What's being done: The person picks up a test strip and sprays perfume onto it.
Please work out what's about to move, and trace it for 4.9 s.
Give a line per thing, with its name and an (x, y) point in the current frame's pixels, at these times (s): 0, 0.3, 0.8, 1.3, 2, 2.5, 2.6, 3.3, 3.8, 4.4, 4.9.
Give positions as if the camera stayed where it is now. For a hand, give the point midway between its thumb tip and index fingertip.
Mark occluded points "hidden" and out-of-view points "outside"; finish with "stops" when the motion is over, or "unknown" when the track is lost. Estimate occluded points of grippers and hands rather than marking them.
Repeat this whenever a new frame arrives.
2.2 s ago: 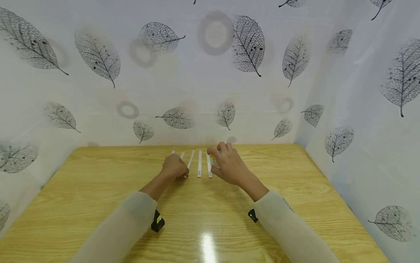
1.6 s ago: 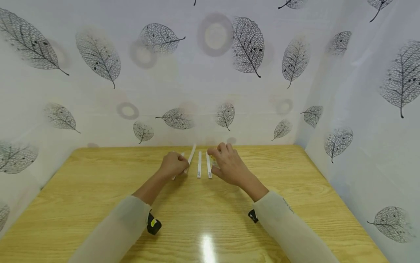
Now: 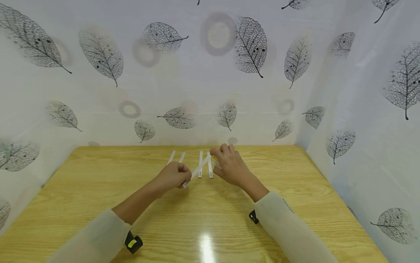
white paper test strip: (197, 170) (197, 171) (197, 171) (196, 172) (196, 172) (197, 172) (197, 172) (196, 171) (192, 168) (189, 167) (189, 164)

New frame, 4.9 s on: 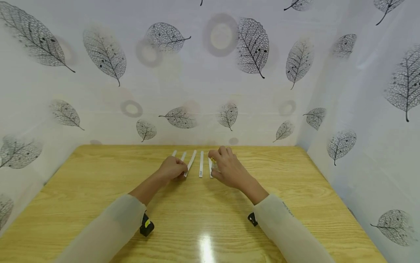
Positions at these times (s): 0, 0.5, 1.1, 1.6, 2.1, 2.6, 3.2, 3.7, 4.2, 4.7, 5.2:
white paper test strip: (190, 164) (190, 164) (191, 163) (191, 163) (199, 157) stops
glass perfume bottle with gold sprayer: (214, 163) (214, 163) (214, 163) (215, 163) (218, 161) stops
left hand: (187, 170) (185, 170) (186, 173) (187, 171) (193, 171) (200, 173) (201, 173) (199, 174) (200, 175) (197, 175) (194, 173)

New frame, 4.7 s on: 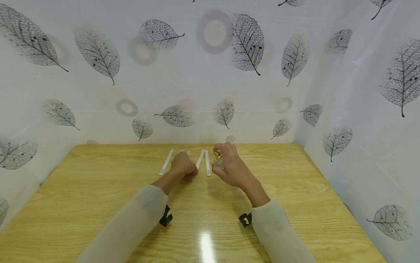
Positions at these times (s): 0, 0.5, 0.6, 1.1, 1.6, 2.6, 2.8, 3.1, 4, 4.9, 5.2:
white paper test strip: (199, 161) (199, 160) (199, 159) (201, 160) (201, 161) (198, 154) (196, 152) (196, 151) (199, 158) (199, 162) (199, 163)
left hand: (194, 174) (191, 172) (191, 172) (191, 172) (192, 172) (189, 162) (188, 161) (186, 162) (187, 170) (189, 173) (188, 174)

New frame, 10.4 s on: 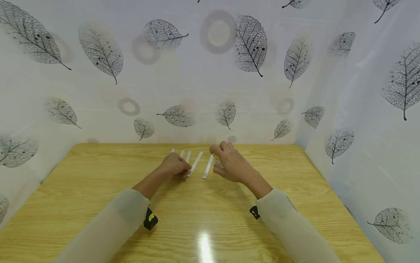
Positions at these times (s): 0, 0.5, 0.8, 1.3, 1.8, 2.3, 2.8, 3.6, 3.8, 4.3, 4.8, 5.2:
left hand: (190, 169) (195, 170) (199, 173) (204, 176) (204, 179) (201, 178) (201, 178) (200, 173) (196, 172) (191, 174) stops
right hand: (213, 159) (215, 159) (215, 159) (214, 159) (214, 158) (215, 158) (216, 158) (218, 158) (219, 158) stops

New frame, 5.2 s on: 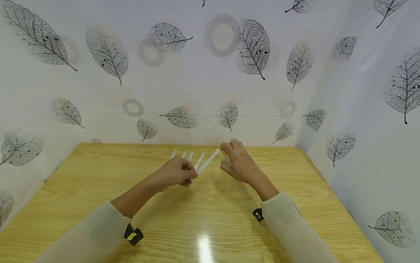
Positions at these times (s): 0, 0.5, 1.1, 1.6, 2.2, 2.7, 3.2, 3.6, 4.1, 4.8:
glass perfume bottle with gold sprayer: (225, 159) (224, 158) (225, 158) (225, 158) (225, 159) (225, 159) (225, 160) (228, 159) (233, 157) (238, 158)
left hand: (195, 177) (195, 177) (196, 178) (196, 178) (196, 179) (196, 179) (197, 179) (198, 178) (203, 176) (208, 176)
right hand: (223, 156) (222, 156) (223, 156) (223, 156) (223, 156) (223, 156) (221, 156) (223, 157) (226, 155) (233, 154)

